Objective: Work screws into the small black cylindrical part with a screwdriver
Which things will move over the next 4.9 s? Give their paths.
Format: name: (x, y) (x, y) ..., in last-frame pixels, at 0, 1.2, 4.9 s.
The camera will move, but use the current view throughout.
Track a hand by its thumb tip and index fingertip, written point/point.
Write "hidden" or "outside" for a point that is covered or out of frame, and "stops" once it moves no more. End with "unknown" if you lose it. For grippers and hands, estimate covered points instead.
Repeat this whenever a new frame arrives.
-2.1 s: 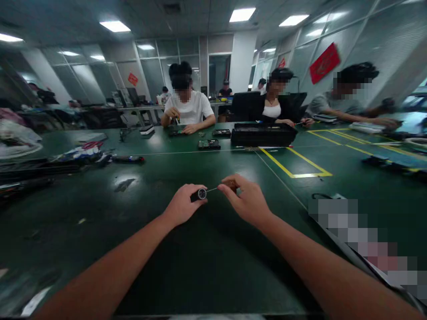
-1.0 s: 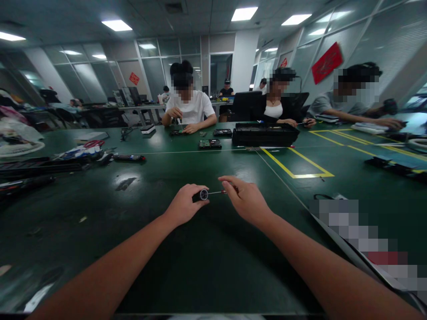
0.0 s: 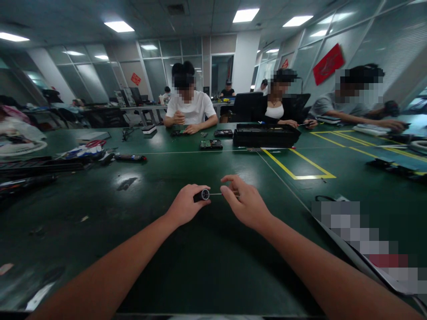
small red-handled screwdriver: (222, 195) (227, 183) (234, 177)
right hand: (223, 188)/(220, 182) (231, 177)/(229, 180) (239, 171)/(237, 175)

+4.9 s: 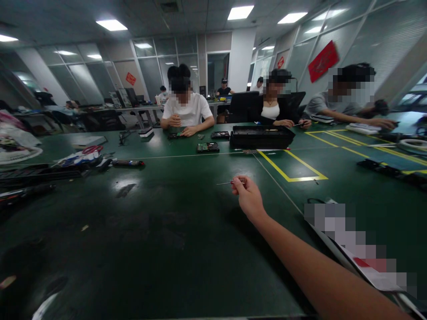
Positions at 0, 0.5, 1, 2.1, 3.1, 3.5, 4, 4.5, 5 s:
small red-handled screwdriver: (230, 183) (230, 183) (230, 182) (225, 190) (219, 198) stops
right hand: (235, 178)/(232, 181) (235, 178)/(232, 181) (234, 179)/(232, 179) (229, 184)/(227, 185) (219, 192)/(234, 207) (220, 192)/(235, 207) (219, 191)/(232, 204) (220, 192)/(226, 198) (224, 188)/(220, 195)

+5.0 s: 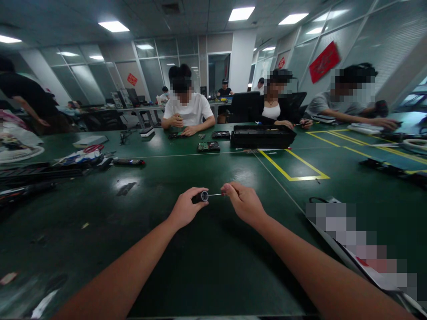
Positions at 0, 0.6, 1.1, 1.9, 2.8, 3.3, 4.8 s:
small red-handled screwdriver: (222, 194) (220, 193) (220, 195) (221, 193) (228, 189) (229, 189) (224, 185)
small round black insert: hidden hidden hidden hidden (209, 200) (213, 210) hidden
left hand: (206, 203)/(209, 190) (206, 202)/(208, 190) (206, 202)/(209, 190) (206, 202)/(208, 190) (208, 203)/(211, 190) (209, 203)/(211, 189) (180, 186)/(182, 185)
right hand: (225, 185)/(221, 193) (224, 188)/(219, 185) (224, 191)/(219, 183) (225, 190)/(222, 182) (236, 176)/(232, 182) (235, 178)/(232, 184) (229, 182)/(225, 180)

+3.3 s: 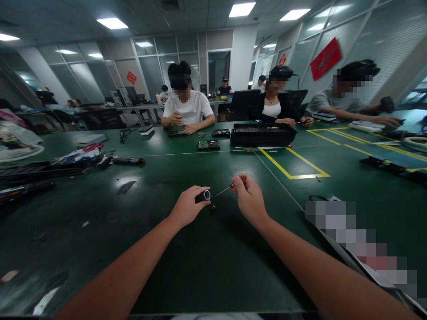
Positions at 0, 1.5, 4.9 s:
left hand: (208, 201)/(211, 188) (180, 185)/(182, 183) unknown
right hand: (235, 176)/(232, 182) (229, 180)/(225, 179) (226, 182)/(223, 183)

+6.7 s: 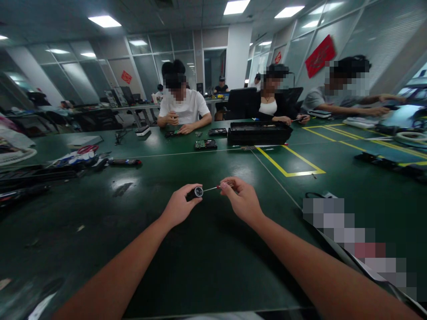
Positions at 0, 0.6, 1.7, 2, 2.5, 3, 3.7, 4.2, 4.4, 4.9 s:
small red-handled screwdriver: (218, 188) (218, 192) (216, 191) (216, 193) (216, 193) (216, 194) (216, 191) (221, 185) (226, 186) (228, 184)
small round black insert: hidden hidden hidden hidden hidden hidden hidden hidden (204, 196) (219, 208)
right hand: (222, 184)/(220, 186) (220, 183)/(229, 199) (220, 187)/(215, 184) (219, 187)/(215, 192) (219, 187)/(215, 185) (219, 188)/(214, 188) (218, 190)/(217, 187) (227, 178)/(224, 183) (233, 174)/(231, 180) (230, 177)/(228, 173)

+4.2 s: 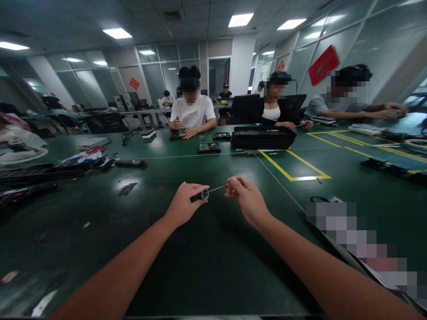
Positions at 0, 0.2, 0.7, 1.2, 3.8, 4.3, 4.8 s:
small red-handled screwdriver: (225, 186) (230, 187) (232, 185) (232, 176) hidden hidden hidden
black cylindrical part: (201, 196) (203, 196) (199, 190) (215, 206) hidden hidden hidden
small round black insert: hidden (208, 196) (222, 209) (223, 209) hidden hidden hidden
left hand: (205, 199)/(209, 187) (206, 201)/(210, 189) (203, 195)/(204, 184) (224, 209)/(222, 208) unknown
right hand: (231, 179)/(228, 183) (237, 175)/(235, 181) (234, 177)/(232, 174) (224, 187)/(225, 184) (222, 190)/(217, 184) (223, 189)/(218, 183) (220, 187)/(217, 187)

